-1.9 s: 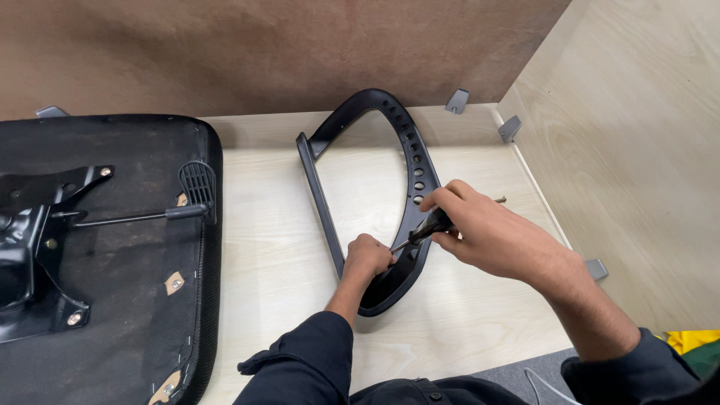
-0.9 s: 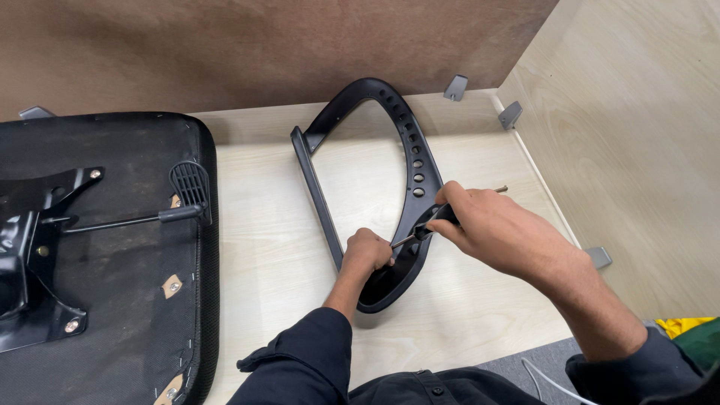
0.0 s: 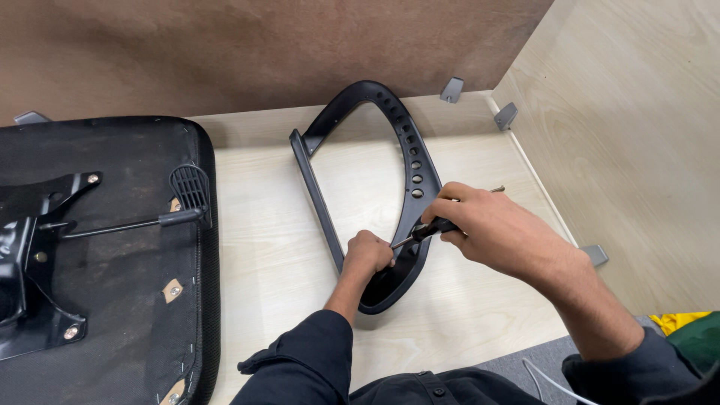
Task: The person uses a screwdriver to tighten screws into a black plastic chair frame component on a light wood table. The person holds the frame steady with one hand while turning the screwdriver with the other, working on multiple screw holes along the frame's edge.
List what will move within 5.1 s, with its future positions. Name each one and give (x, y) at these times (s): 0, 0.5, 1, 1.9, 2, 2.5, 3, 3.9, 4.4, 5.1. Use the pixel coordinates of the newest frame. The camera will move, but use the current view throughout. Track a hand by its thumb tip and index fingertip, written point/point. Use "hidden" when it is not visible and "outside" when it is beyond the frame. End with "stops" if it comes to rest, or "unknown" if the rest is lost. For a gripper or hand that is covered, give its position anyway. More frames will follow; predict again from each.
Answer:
right hand: (439, 238)/(429, 221) (432, 247)/(426, 208) (427, 238)/(444, 219) (428, 249)/(426, 213) (436, 242)/(422, 213) (431, 236)/(448, 219) (424, 237)/(440, 221) (424, 236)/(441, 215) (431, 238)/(429, 216) (423, 241)/(426, 222)

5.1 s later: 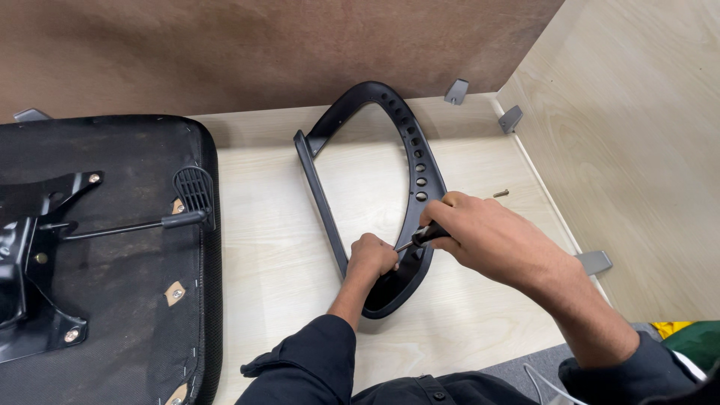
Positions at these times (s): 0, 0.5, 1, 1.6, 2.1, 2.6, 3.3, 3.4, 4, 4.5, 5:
right hand: (430, 246)/(433, 226) (442, 242)/(435, 221) (430, 245)/(438, 216) (433, 238)/(455, 227) (434, 242)/(432, 219) (445, 245)/(428, 215) (444, 251)/(433, 220) (449, 242)/(442, 218) (438, 252)/(435, 220) (432, 241)/(451, 232) (438, 242)/(445, 224)

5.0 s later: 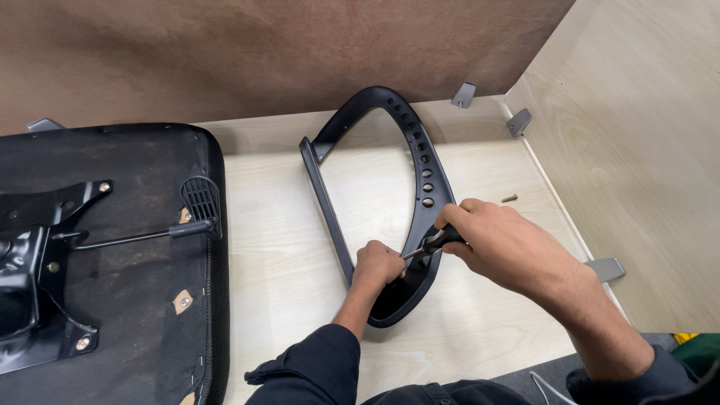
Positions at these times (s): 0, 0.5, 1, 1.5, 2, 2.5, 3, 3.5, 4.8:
right hand: (444, 252)/(450, 233) (458, 253)/(445, 231) (437, 245)/(454, 233) (450, 251)/(430, 247) (447, 259)/(448, 229) (431, 241)/(454, 230) (448, 259)/(445, 234) (452, 264)/(446, 228) (466, 261)/(441, 248)

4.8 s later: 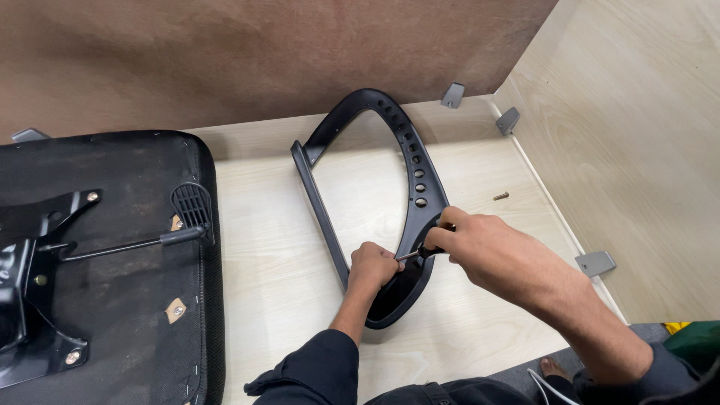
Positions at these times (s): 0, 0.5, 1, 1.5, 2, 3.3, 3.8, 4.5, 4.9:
black-handled screwdriver: (426, 250) (430, 253) (422, 254) (427, 245) (428, 248) (427, 252) (429, 253) (449, 248) (517, 228)
right hand: (460, 259)/(435, 247) (438, 268)/(448, 250) (463, 254)/(424, 253) (434, 253)/(434, 241) (438, 249)/(448, 247) (442, 265)/(441, 250) (440, 264)/(444, 248) (455, 260)/(463, 237) (528, 243)/(539, 226)

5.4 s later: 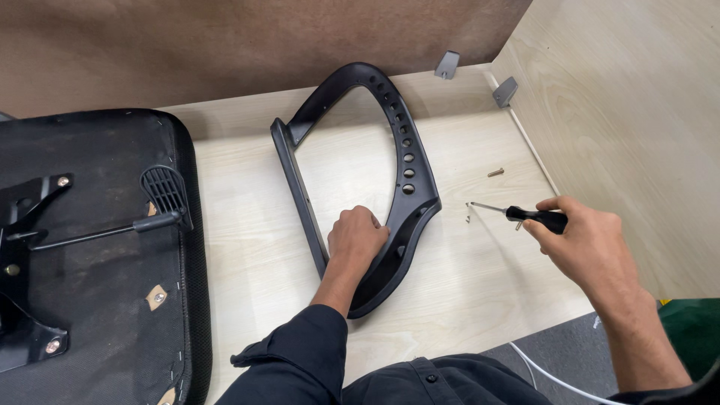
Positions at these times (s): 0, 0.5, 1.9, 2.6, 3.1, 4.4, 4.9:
black-handled screwdriver: (523, 215) (521, 202) (472, 221) (462, 219) (458, 214) (476, 187) (445, 182)
black plastic chair armrest frame: (402, 198) (403, 200) (401, 204) (401, 204) (401, 204) (403, 214) (397, 217)
small dark screw: (467, 205) (456, 185) (390, 213) (379, 190) (380, 176) (420, 208) (393, 202)
left hand: (387, 232)/(378, 233) (397, 210)/(386, 212) (388, 211)/(391, 210) (374, 187)/(385, 188) (375, 173)/(390, 174) (398, 205)/(396, 206) (390, 207)/(391, 206)
right hand: (531, 226)/(544, 214) (534, 215)/(547, 200) (494, 227)/(498, 219) (492, 220)/(481, 223) (482, 222)/(477, 218) (484, 188)/(502, 168) (455, 185)/(468, 162)

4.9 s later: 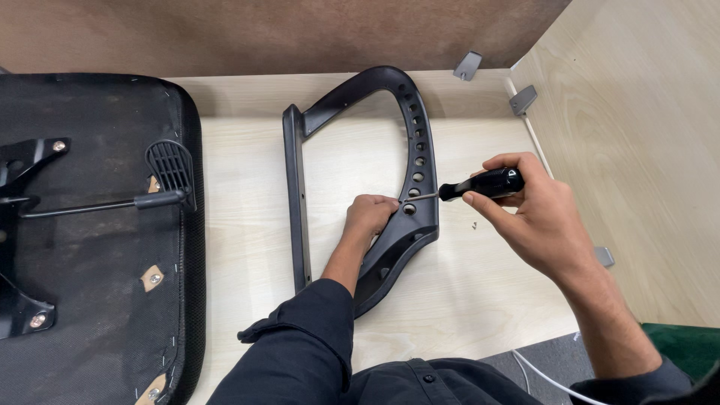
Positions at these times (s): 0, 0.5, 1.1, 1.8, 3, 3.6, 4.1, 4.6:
black-handled screwdriver: (464, 189) (452, 192) (441, 191) (470, 197) (461, 187) (466, 190) (470, 190) (478, 194)
small dark screw: (401, 201) (401, 204) (400, 188) (399, 169) (384, 179) (389, 179) (392, 177) (395, 178)
left hand: (396, 206)/(398, 205) (397, 207)/(399, 205) (398, 205)/(399, 206) (397, 203)/(399, 205) (376, 175)/(386, 185) (384, 178)/(388, 181) (386, 177)/(394, 179) (392, 178)/(399, 179)
right hand: (474, 193)/(489, 170) (458, 200)/(471, 177) (440, 203)/(452, 179) (481, 203)/(499, 184) (476, 194)/(496, 177) (483, 201)/(502, 182) (493, 198)/(512, 180) (509, 187)/(520, 192)

